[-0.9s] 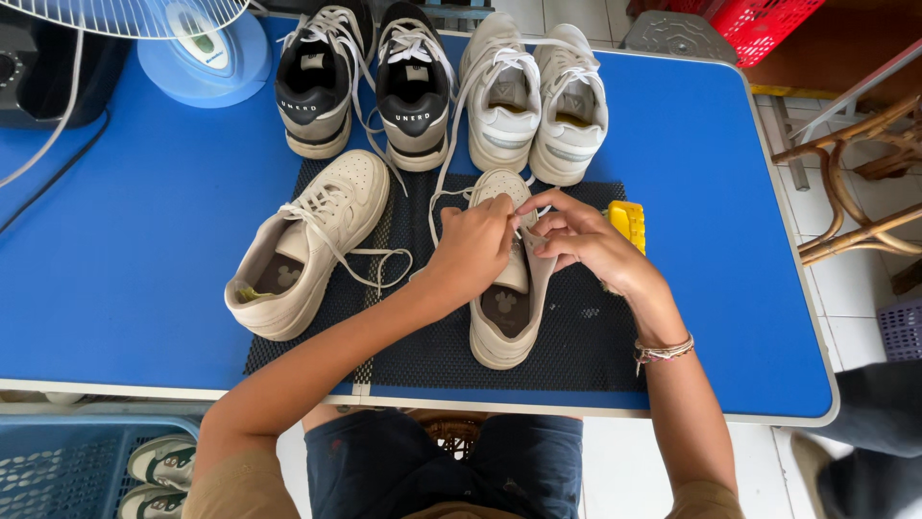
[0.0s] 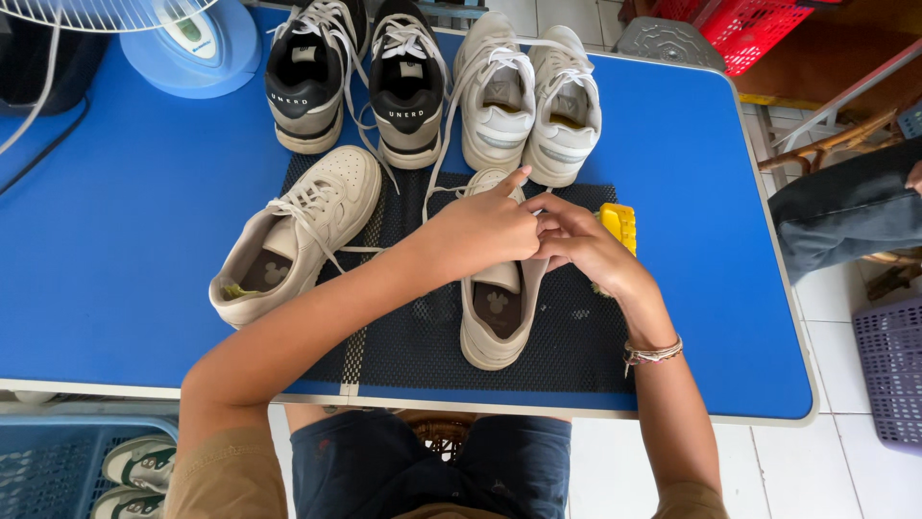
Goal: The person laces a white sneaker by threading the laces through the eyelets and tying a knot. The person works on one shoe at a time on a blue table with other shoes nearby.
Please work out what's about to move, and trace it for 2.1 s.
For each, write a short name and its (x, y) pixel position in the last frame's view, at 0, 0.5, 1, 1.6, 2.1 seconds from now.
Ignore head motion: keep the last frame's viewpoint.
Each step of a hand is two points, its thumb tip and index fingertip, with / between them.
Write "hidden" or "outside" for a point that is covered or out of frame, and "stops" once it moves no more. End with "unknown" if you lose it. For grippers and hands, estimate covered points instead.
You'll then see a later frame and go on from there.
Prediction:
white shoelace: (530, 216) (513, 222) stops
right hand: (535, 252)/(515, 218) (540, 251)/(519, 218) (537, 249)/(525, 207) (540, 221)/(523, 218) (532, 243)/(522, 228)

